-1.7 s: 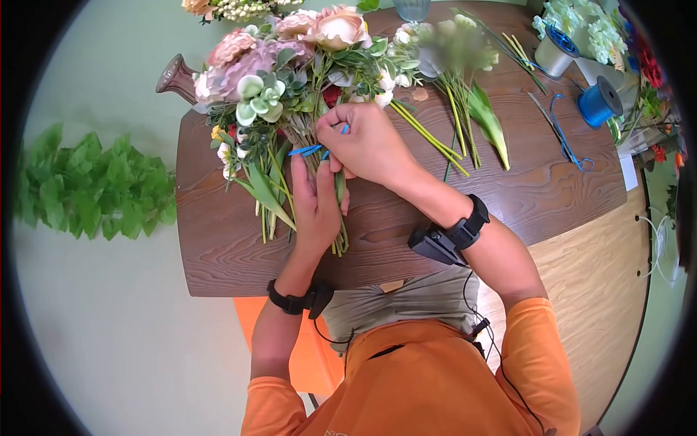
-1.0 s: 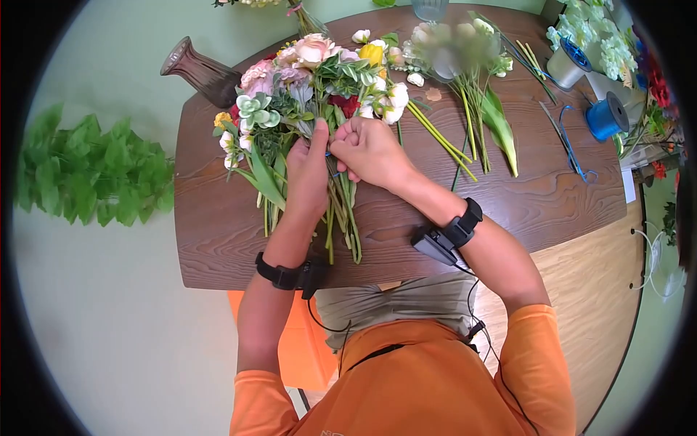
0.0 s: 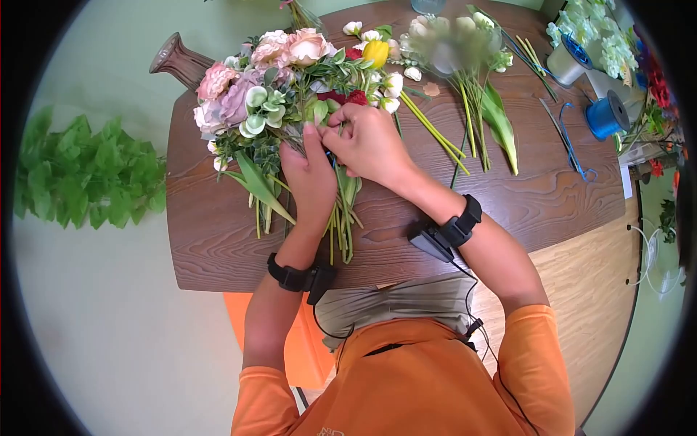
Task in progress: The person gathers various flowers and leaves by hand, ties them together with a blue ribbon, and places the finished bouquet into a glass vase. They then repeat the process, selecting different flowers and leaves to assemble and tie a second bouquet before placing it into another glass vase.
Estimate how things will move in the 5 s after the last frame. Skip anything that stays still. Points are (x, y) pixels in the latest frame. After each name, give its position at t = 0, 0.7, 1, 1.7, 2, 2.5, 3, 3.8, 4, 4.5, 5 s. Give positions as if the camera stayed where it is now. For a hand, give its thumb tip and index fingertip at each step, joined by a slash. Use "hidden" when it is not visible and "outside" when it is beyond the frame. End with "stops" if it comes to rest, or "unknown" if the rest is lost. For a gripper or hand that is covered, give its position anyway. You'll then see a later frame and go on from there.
mixed bouquet with magenta peony: (300, 109) (294, 113) (287, 109) (309, 99) (320, 104) (326, 101) (333, 105) stops
blue ribbon piece: (332, 159) (317, 156) (312, 157) hidden hidden hidden (338, 158) (338, 158) (314, 162) (312, 156) (311, 150)
left hand: (308, 126)/(316, 134) (284, 128)/(289, 132) (284, 129)/(295, 138) (322, 124)/(319, 131) (331, 127)/(321, 139) (334, 123)/(335, 125) (333, 128)/(339, 133) (312, 178)/(298, 148) (312, 175)/(311, 146) (308, 150)/(308, 147) (304, 150)/(303, 147)
right hand: (327, 130)/(335, 132) (334, 116)/(333, 124) (329, 123)/(330, 129) (353, 115)/(347, 125) (361, 122)/(358, 149) (355, 118)/(351, 136) (361, 182)/(381, 167) (390, 163)/(395, 160) (388, 160)/(394, 156) (384, 146)/(392, 141) (387, 153)/(395, 149)

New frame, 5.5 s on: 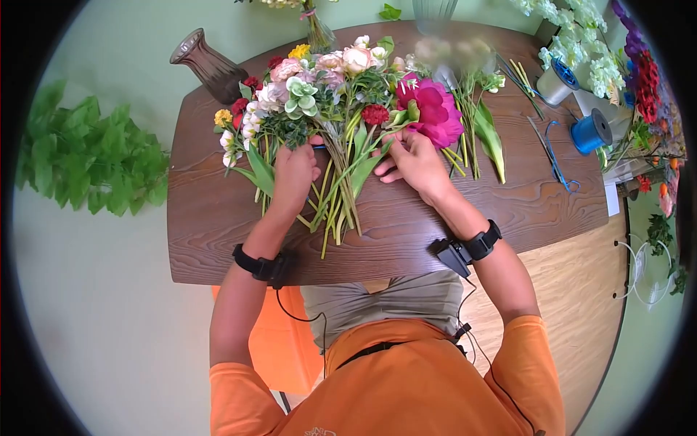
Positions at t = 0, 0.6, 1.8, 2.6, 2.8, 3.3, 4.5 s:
mixed bouquet with magenta peony: (345, 112) (355, 108) (371, 99) (364, 103) (364, 103) (358, 107) (313, 82)
blue ribbon piece: (319, 147) hidden hidden hidden hidden hidden (322, 119)
left hand: (308, 145)/(317, 143) (349, 134)/(344, 136) (365, 137)/(350, 137) (372, 162)/(329, 141) (367, 157)/(324, 148) (332, 145)/(328, 140) (340, 127)/(329, 111)
right hand: (389, 139)/(380, 145) (385, 126)/(376, 129) (388, 125)/(377, 123) (384, 125)/(378, 123) (381, 129)/(377, 132) (390, 141)/(397, 148) (312, 124)/(320, 115)

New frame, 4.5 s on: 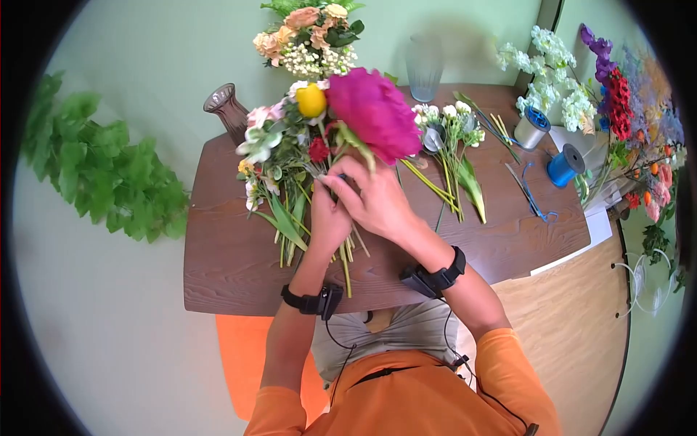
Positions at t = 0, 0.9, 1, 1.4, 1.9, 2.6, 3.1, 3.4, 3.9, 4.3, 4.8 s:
mixed bouquet with magenta peony: (332, 147) (311, 105) (318, 109) (319, 103) (318, 101) (333, 117) (334, 99) (325, 95) (314, 95) (308, 96) (290, 93)
blue ribbon piece: (341, 177) hidden hidden hidden hidden hidden hidden hidden (308, 116) (353, 109) (408, 103)
left hand: (351, 183)/(342, 169) (339, 151)/(339, 138) (343, 159)/(342, 142) (339, 143)/(326, 123) (344, 142)/(323, 121) (364, 165)/(353, 138) (362, 153)/(354, 120) (356, 142)/(355, 127) (341, 138)/(339, 121) (343, 138)/(338, 119) (323, 125)/(330, 110)
right hand: (334, 180)/(339, 174) (322, 123)/(330, 106) (330, 133)/(331, 110) (327, 120)/(334, 123) (317, 124)/(328, 129) (342, 162)/(335, 136) (339, 109)/(345, 101) (338, 113)/(344, 120) (335, 126)/(334, 114) (337, 117)/(336, 108) (430, 58)/(421, 57)

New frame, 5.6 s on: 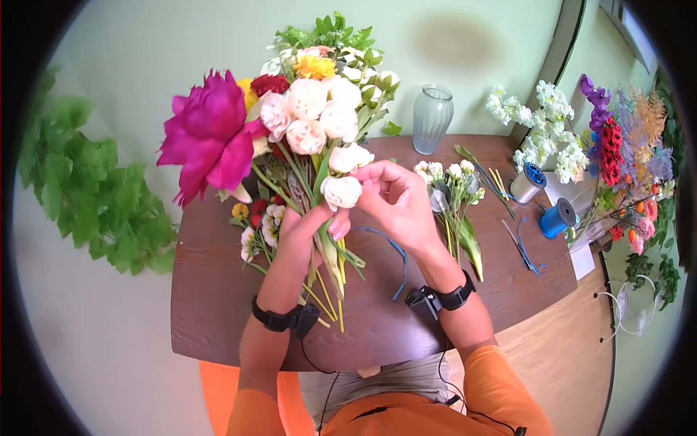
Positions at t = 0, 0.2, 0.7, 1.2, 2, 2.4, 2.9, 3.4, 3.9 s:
mixed bouquet with magenta peony: (294, 147) (282, 151) (293, 152) (325, 160) (329, 181) (369, 167) (373, 167) (356, 184) (362, 188)
left hand: (331, 197)/(342, 183) (317, 199)/(334, 185) (332, 196)/(343, 175) (368, 212)/(376, 203) (341, 226)/(341, 220) (369, 225)/(347, 184) (370, 224)/(363, 198) (367, 239)/(370, 234) (372, 236)/(349, 245)
right hand: (356, 190)/(355, 182) (344, 189)/(346, 188) (366, 180)/(365, 161) (423, 142)/(418, 135) (358, 209)/(344, 177) (348, 188)/(340, 180) (353, 192)/(344, 197) (343, 224)/(343, 219) (338, 193)/(338, 189)

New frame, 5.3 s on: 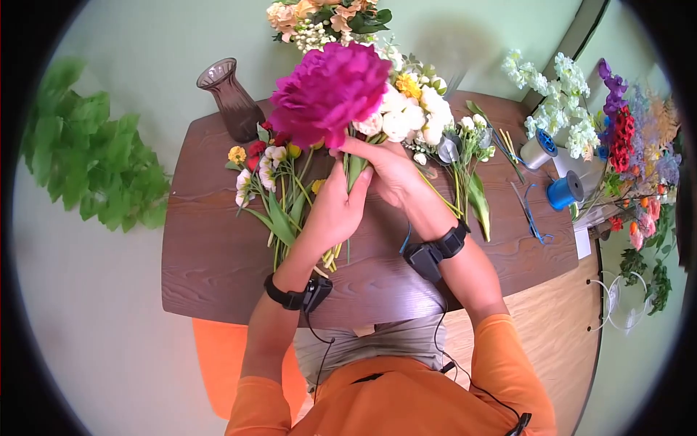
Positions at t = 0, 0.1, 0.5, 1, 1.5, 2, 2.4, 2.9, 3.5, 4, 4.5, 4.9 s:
mixed bouquet with magenta peony: (359, 122) (353, 119) (331, 121) (324, 113) (324, 112) (319, 110) (314, 109) (325, 115) (334, 117) (353, 126) (369, 137) (359, 136)
blue ribbon piece: (408, 229) (408, 229) (408, 229) (408, 229) (383, 190) (375, 177) (383, 188) (371, 156) (387, 176) (376, 172) (381, 179) (372, 182)
left hand: (368, 173)/(363, 167) (365, 170)/(363, 173) (354, 162)/(356, 174) stops
right hand: (343, 145)/(341, 137) (350, 145)/(345, 141) (418, 195)/(426, 192) (402, 195)/(407, 191) (404, 201)/(404, 194) (396, 173)/(391, 176) (355, 156)/(351, 163) (352, 171)/(349, 175) (357, 155)/(346, 161) (366, 158)/(365, 159) (358, 164)/(359, 152) (351, 167)/(351, 153)

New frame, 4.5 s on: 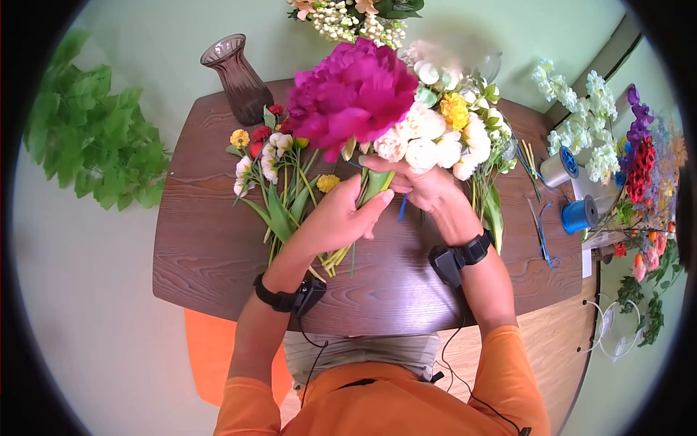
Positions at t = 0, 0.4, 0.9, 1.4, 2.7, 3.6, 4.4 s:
mixed bouquet with magenta peony: (387, 136) (376, 134) (382, 131) (382, 134) (366, 124) (356, 123) (351, 124)
blue ribbon piece: (403, 205) (392, 209) (393, 205) (359, 159) (355, 141) (365, 145) (347, 164)
left hand: (387, 198)/(385, 196) (386, 189)/(377, 175) (360, 165)/(364, 154) (362, 171)/(356, 167) (353, 162)/(351, 166) (363, 168)/(350, 154) (357, 161)/(356, 159)
right hand: (371, 166)/(373, 152) (363, 170)/(365, 152) (371, 162)/(359, 158) (370, 152)/(360, 154) (359, 151)/(362, 162) (371, 144)/(367, 141) (367, 149)/(361, 146)

